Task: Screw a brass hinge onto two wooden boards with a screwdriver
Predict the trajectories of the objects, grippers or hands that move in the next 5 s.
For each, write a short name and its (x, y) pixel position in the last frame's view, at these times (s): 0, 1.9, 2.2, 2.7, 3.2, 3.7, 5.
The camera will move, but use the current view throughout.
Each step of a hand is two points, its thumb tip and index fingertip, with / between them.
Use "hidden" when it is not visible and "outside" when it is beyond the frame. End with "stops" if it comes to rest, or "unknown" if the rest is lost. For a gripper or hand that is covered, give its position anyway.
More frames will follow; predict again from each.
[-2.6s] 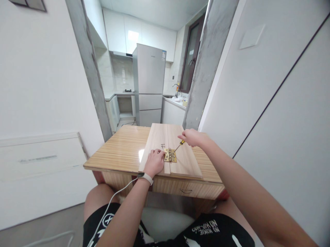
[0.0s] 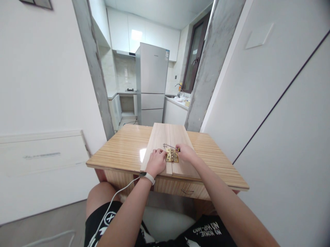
yellow and black screwdriver: (175, 149) (178, 144) (176, 145) (169, 144) (167, 147) hidden (169, 147)
left hand: (165, 156)/(167, 154) (165, 157)/(168, 154) (165, 157)/(168, 154) (165, 156)/(168, 155) (165, 156)/(167, 155) (165, 156)/(167, 157) (157, 157)/(164, 152)
right hand: (178, 152)/(176, 152) (181, 130)/(179, 139) (177, 132)/(176, 141) (166, 133)/(166, 141) (163, 132)/(168, 141) (171, 128)/(169, 138) (164, 127)/(170, 138)

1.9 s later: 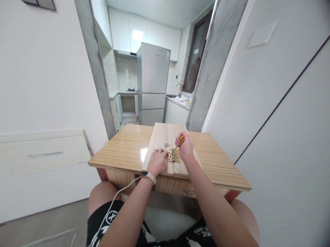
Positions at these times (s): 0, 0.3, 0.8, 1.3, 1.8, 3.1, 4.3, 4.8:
yellow and black screwdriver: (179, 144) (177, 145) (170, 144) (169, 147) hidden (171, 147) hidden (171, 147)
left hand: (166, 156)/(169, 154) (166, 156)/(169, 154) (166, 156)/(169, 155) (167, 156)/(169, 155) (166, 156)/(168, 157) (158, 157)/(165, 152) (171, 162)/(170, 157) (173, 162)/(171, 155)
right hand: (183, 130)/(180, 139) (178, 132)/(177, 141) (167, 133)/(168, 140) (164, 131)/(169, 141) (173, 128)/(170, 138) (165, 127)/(171, 138) (171, 128)/(171, 139) (169, 132)/(169, 138)

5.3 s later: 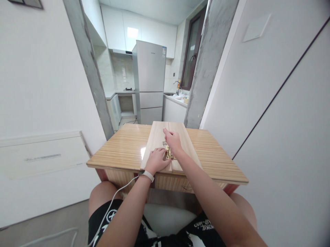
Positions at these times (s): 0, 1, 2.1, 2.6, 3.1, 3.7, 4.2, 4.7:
right hand: (164, 128)/(167, 138) (164, 133)/(166, 136) (163, 144)/(165, 139) (167, 143)/(167, 142) unknown

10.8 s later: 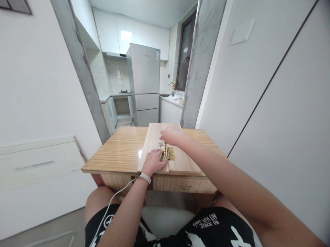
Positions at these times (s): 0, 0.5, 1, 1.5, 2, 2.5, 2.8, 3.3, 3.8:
yellow and black screwdriver: (165, 145) (165, 145) (164, 142) (173, 135) (180, 147) (180, 149) (180, 148) (182, 147) (185, 146)
left hand: (167, 160)/(165, 152) (167, 160)/(165, 152) (167, 160)/(166, 151) (164, 154)/(166, 150) (165, 150)/(164, 152) (160, 142)/(161, 142) (160, 143)/(160, 141) (167, 156)/(163, 147) (171, 161)/(164, 147)
right hand: (161, 142)/(164, 138) (161, 140)/(161, 137) (165, 140)/(160, 138) (176, 134)/(175, 132) (181, 147)/(184, 147) (182, 149)/(184, 149) (182, 149)/(184, 149) (184, 147)/(188, 147) (188, 139)/(188, 140)

